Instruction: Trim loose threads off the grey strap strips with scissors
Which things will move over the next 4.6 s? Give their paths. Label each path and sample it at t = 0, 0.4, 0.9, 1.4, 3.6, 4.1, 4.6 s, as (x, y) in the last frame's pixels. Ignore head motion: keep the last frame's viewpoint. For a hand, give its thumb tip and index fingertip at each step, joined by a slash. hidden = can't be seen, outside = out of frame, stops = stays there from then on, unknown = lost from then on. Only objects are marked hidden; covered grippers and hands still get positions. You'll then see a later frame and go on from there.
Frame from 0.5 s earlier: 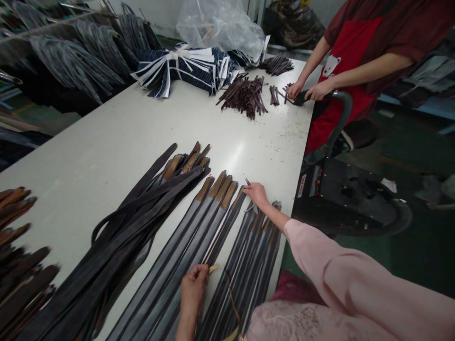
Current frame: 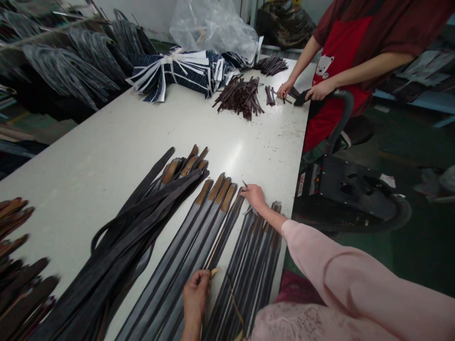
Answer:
small metal scissors: (245, 186) (248, 181) (234, 210) (233, 212) hidden hidden hidden
grey strap strip with brown ends: (212, 260) (212, 263) (209, 267) (201, 292) (195, 322) (200, 314) (197, 320)
long dark tape with yellow backing: (215, 271) (214, 272) (213, 276) outside outside outside outside
left hand: (210, 272)/(210, 281) (211, 271)/(211, 281) (209, 275)/(211, 285) outside unknown
right hand: (242, 194)/(244, 192) (243, 192)/(247, 188) (233, 216)/(236, 216) (230, 224)/(236, 219) (198, 317)/(205, 307) (197, 320)/(206, 308) (196, 323)/(206, 313)

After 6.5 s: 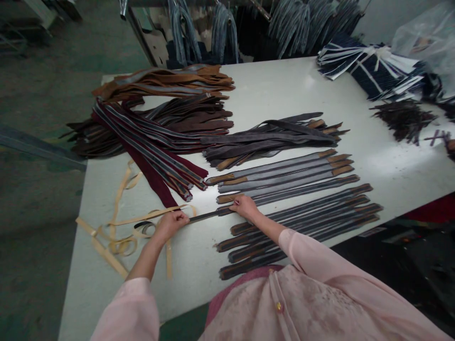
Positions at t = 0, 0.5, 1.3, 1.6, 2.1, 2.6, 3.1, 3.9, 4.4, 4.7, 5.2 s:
small metal scissors: (235, 200) (229, 202) (223, 213) (221, 212) (223, 213) (289, 218) (324, 194) (355, 222) (392, 176) (385, 169) (368, 157)
long dark tape with yellow backing: (186, 221) (187, 220) (195, 211) (196, 217) (199, 204) (233, 213) (287, 195) (326, 204) (351, 193) (334, 190) (307, 188)
left hand: (190, 220)/(187, 223) (183, 220)/(177, 226) (193, 212)/(186, 221) (196, 216)/(188, 226) (194, 209)/(192, 217) (229, 215)/(227, 220) (287, 199)/(280, 207) (366, 187)/(364, 189) (369, 185)/(355, 174) (351, 182)/(343, 186) (311, 173)/(302, 177)
right hand: (232, 207)/(237, 208) (221, 211)/(232, 202) (225, 221)/(227, 216) (224, 218)/(225, 215) (224, 223)/(226, 211) (288, 201)/(283, 201) (315, 197)/(306, 186) (339, 205)/(334, 202) (388, 177)/(386, 182) (380, 170)/(375, 173) (364, 158)/(361, 161)

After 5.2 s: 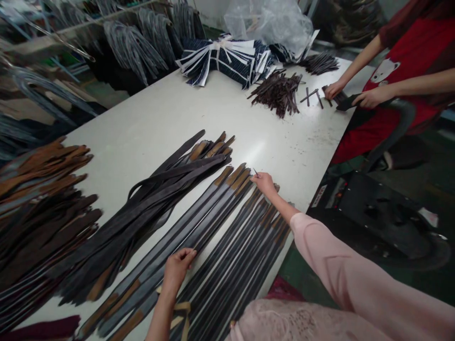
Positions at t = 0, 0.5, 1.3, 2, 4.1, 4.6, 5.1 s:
small metal scissors: (256, 174) (253, 175) (240, 192) (238, 195) (209, 240) (210, 237) (209, 236)
grey strap strip with brown ends: (199, 242) (201, 238) (199, 257) (202, 249) (203, 254) (204, 247) (204, 248)
long dark tape with yellow backing: (181, 307) (181, 304) outside outside outside outside outside
left hand: (198, 251)/(196, 256) (197, 248)/(196, 254) (197, 259)/(197, 265) (152, 323)/(148, 337) unknown
right hand: (253, 178)/(254, 181) (251, 178)/(252, 180) (239, 198)/(241, 195) (234, 204)/(240, 195) (204, 255)/(212, 241) (203, 252)/(213, 238) (202, 252)/(212, 236)

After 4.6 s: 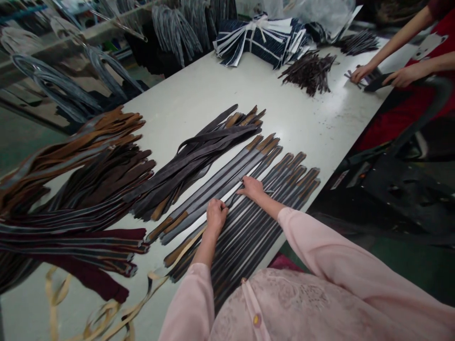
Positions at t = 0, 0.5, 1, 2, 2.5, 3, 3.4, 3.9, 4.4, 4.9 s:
small metal scissors: (242, 182) (242, 181) (242, 182) (200, 228) (199, 228) (193, 233) (170, 258) (167, 260) stops
long dark tape with yellow backing: (178, 258) (182, 252) (128, 322) outside (115, 323) (103, 330) outside outside outside outside
left hand: (226, 209)/(226, 209) (225, 211)/(225, 213) (184, 254)/(182, 261) (168, 271)/(167, 279) (108, 331)/(111, 331) outside outside outside outside (147, 288)/(147, 287)
right hand: (237, 192)/(244, 183) (237, 191)/(244, 182) (237, 193)/(244, 184) (202, 231)/(206, 230) (199, 239)/(205, 233) (193, 244)/(198, 237) (172, 265)/(177, 262) (165, 273)/(176, 263) (157, 275)/(174, 256) (159, 275)/(174, 256)

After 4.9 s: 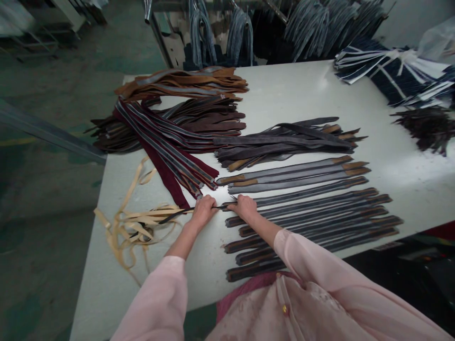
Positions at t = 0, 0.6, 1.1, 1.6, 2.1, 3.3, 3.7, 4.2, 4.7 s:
small metal scissors: (234, 198) (235, 197) (226, 200) (252, 184) (309, 192) (380, 167) (386, 156) (370, 159) (379, 157)
grey strap strip with brown ends: (299, 183) (299, 183) (299, 183) (299, 183) (299, 183) (299, 183) (299, 183) (288, 174) (297, 173)
long dark tape with yellow backing: (171, 218) (175, 219) (176, 217) (193, 215) (208, 221) (339, 193) (320, 183) (293, 177) (295, 175)
left hand: (217, 210)/(216, 209) (218, 206)/(219, 207) (219, 205)/(219, 206) (228, 201)/(229, 202) (246, 208)/(245, 211) (367, 181)/(356, 184) (329, 168)/(321, 172) (320, 171)/(314, 175) (319, 171)/(314, 176)
right hand: (228, 206)/(239, 201) (237, 201)/(238, 197) (229, 202)/(226, 199) (255, 188)/(252, 187) (308, 193)/(302, 192) (377, 170)/(375, 174) (381, 161)/(379, 164) (369, 162)/(366, 165) (374, 159)/(378, 160)

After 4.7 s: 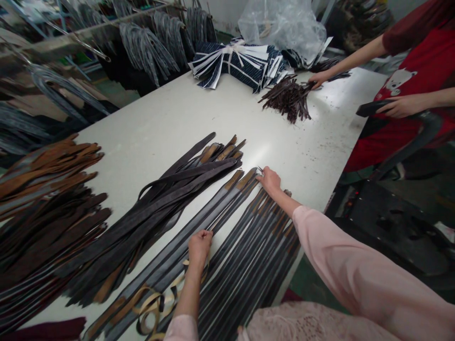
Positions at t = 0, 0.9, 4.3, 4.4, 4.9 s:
small metal scissors: (261, 170) (243, 194) (218, 230) stops
grey strap strip with brown ends: (200, 239) (198, 249) (200, 251) (200, 250) (200, 245)
long dark tape with yellow backing: (162, 297) (142, 323) outside outside outside
left hand: (212, 232)/(212, 240) (144, 316)/(143, 320) outside/(131, 325) (148, 333)/(147, 316) (145, 313)/(148, 313)
right hand: (258, 177)/(263, 173) (237, 200)/(245, 197) (214, 237)/(220, 233) stops

